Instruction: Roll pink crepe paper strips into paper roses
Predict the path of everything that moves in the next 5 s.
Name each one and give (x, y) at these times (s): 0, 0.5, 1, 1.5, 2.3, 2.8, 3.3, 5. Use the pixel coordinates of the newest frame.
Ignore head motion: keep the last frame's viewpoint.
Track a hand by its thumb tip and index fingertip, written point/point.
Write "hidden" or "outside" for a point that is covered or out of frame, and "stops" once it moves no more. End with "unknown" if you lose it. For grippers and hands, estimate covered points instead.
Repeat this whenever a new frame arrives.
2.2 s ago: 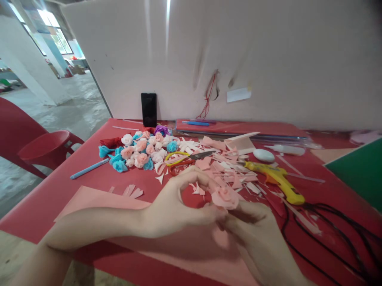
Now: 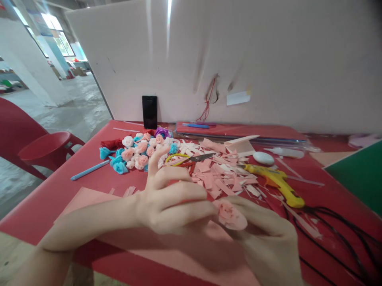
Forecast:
pink crepe paper rose: (230, 214) (229, 201) (229, 191) (206, 187) (211, 173) (210, 172) (229, 205) hidden

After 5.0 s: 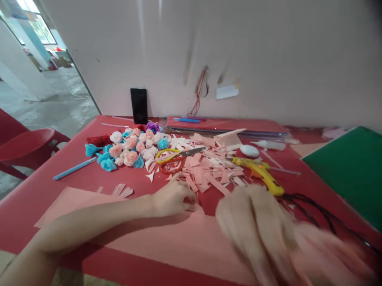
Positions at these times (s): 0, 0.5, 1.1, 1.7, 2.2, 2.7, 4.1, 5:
pink crepe paper rose: hidden hidden (296, 211) (238, 206) (231, 222) (223, 186) (215, 207) (216, 208)
pink crepe paper petal: (198, 211) (201, 208) (201, 196) (209, 171) (205, 171) (192, 174) (206, 184) (206, 186)
left hand: (196, 208)/(196, 208) (190, 201)/(194, 203) (193, 188)/(198, 186) (228, 222)/(221, 187) (200, 179)/(212, 183) (184, 170)/(170, 181) (192, 190)/(222, 196) (206, 207)/(215, 219)

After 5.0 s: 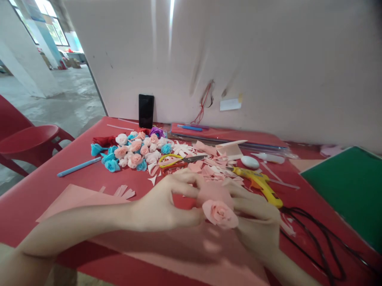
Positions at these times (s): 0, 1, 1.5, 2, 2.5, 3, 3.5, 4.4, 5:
pink crepe paper rose: (220, 214) (219, 213) (212, 195) (227, 180) (216, 186) (214, 191) (204, 191) (206, 201) (191, 213)
pink crepe paper petal: (212, 191) (209, 192) (203, 181) (211, 184) (203, 193) (205, 203) hidden hidden hidden
left hand: (211, 212)/(219, 224) (210, 214)/(194, 225) (209, 202)/(211, 212) (204, 189)/(218, 200) (219, 199)/(212, 207) (213, 203)/(210, 208) (204, 201)/(196, 202) (213, 216)/(206, 208) (198, 223)/(199, 220)
right hand: (210, 199)/(209, 215) (206, 199)/(210, 213) (204, 199)/(204, 209) (209, 198)/(218, 198) (202, 207)/(210, 203) (199, 208)/(203, 212) (197, 207)/(212, 230) (208, 207)/(220, 233) (219, 216)/(210, 243)

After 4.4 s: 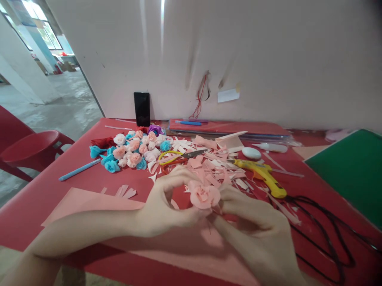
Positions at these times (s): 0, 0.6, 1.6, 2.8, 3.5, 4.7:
pink crepe paper rose: (204, 196) (189, 209) (183, 211) (181, 200) (187, 196) (209, 208)
left hand: (211, 211)/(204, 203) (197, 219)/(197, 216) (186, 209)/(197, 218) (187, 203)/(190, 206) (195, 200)/(195, 204) (202, 185)/(206, 197)
right hand: (206, 202)/(219, 227) (217, 210)/(209, 238) (206, 211)/(205, 238) (210, 207)/(196, 221) (228, 201)/(198, 208) (212, 196)/(207, 212)

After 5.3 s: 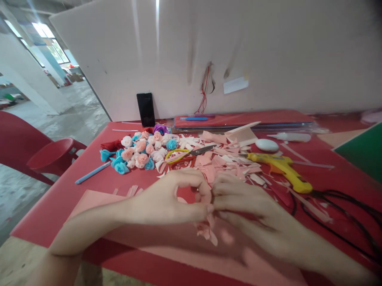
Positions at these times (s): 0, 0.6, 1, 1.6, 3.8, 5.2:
pink crepe paper rose: (206, 228) (210, 215) (203, 224) (214, 185) (214, 195) (204, 257)
left hand: (221, 208)/(203, 211) (211, 205)/(212, 219) (211, 212)/(201, 216) (211, 198)/(206, 197) (193, 191)/(204, 200) (199, 241)/(203, 255)
right hand: (218, 201)/(212, 225) (222, 199)/(218, 218) (225, 205)/(206, 231) (229, 191)/(230, 209) (229, 200)/(227, 222) (210, 229)/(206, 256)

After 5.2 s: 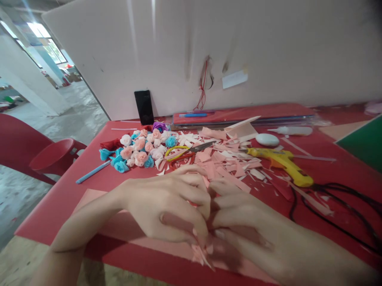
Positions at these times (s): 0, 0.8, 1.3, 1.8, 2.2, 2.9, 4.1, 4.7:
pink crepe paper rose: (202, 252) (206, 241) (209, 227) (211, 234) (211, 236) (212, 230) (218, 209) (232, 193)
left hand: (198, 237)/(201, 250) (202, 230)/(201, 232) (212, 202)/(208, 211) (221, 226)/(211, 223) (221, 225)/(211, 227) (221, 224)/(213, 237) (216, 192)/(213, 209) (213, 189)/(221, 192)
right hand: (208, 225)/(205, 251) (213, 217)/(203, 241) (223, 205)/(220, 229) (218, 209)/(214, 230) (218, 206)/(210, 229) (216, 208)/(216, 228) (219, 193)/(211, 205) (219, 190)/(212, 200)

